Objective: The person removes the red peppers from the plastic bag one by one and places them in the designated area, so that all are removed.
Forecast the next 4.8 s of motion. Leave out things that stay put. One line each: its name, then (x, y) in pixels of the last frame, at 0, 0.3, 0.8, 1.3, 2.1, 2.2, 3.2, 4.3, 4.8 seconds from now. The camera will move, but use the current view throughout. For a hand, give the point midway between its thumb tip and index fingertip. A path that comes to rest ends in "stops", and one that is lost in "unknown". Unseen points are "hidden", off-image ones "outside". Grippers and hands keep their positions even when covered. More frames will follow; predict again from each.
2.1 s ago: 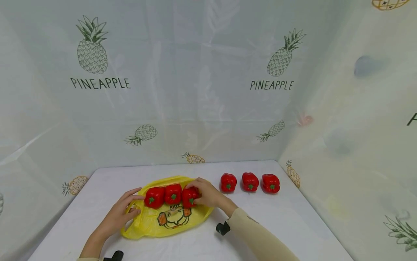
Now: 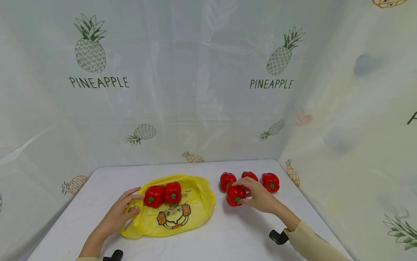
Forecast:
red bell pepper: (236, 195) (237, 199) (235, 203) stops
right hand: (237, 197) (238, 200) (237, 205) (235, 206) (238, 205) (238, 203) (206, 185) (178, 192) (173, 193)

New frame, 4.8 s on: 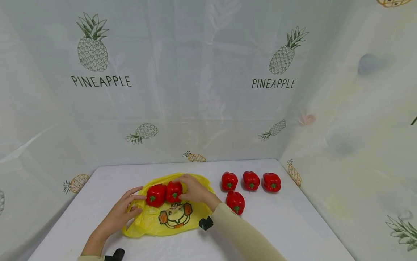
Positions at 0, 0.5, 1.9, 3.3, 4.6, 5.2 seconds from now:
red bell pepper: (174, 192) (174, 192) (177, 193) (220, 183) (255, 190) (259, 197)
right hand: (174, 193) (172, 193) (175, 193) (221, 185) (259, 192) (262, 198)

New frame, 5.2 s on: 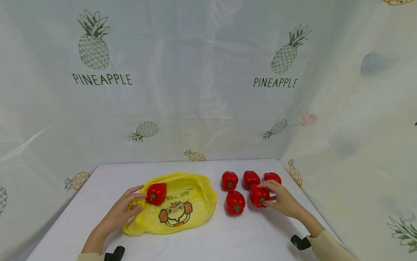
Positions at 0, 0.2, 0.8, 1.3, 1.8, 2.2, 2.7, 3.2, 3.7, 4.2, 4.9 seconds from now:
right hand: (262, 198) (262, 199) (263, 203) (264, 204) (266, 204) (267, 200) (254, 189) (222, 181) (195, 180) (176, 185) (161, 195)

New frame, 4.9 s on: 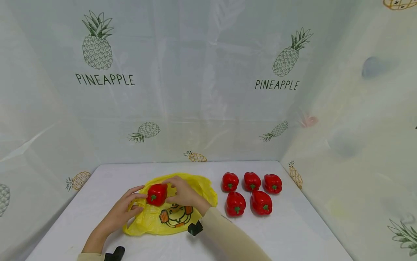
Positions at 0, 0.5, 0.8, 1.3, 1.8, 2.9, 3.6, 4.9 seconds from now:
red bell pepper: (157, 194) (157, 194) (157, 194) (159, 197) (163, 199) (178, 197) (202, 189) (275, 185)
right hand: (162, 195) (156, 196) (154, 197) (156, 199) (160, 200) (175, 198) (201, 191) (278, 187)

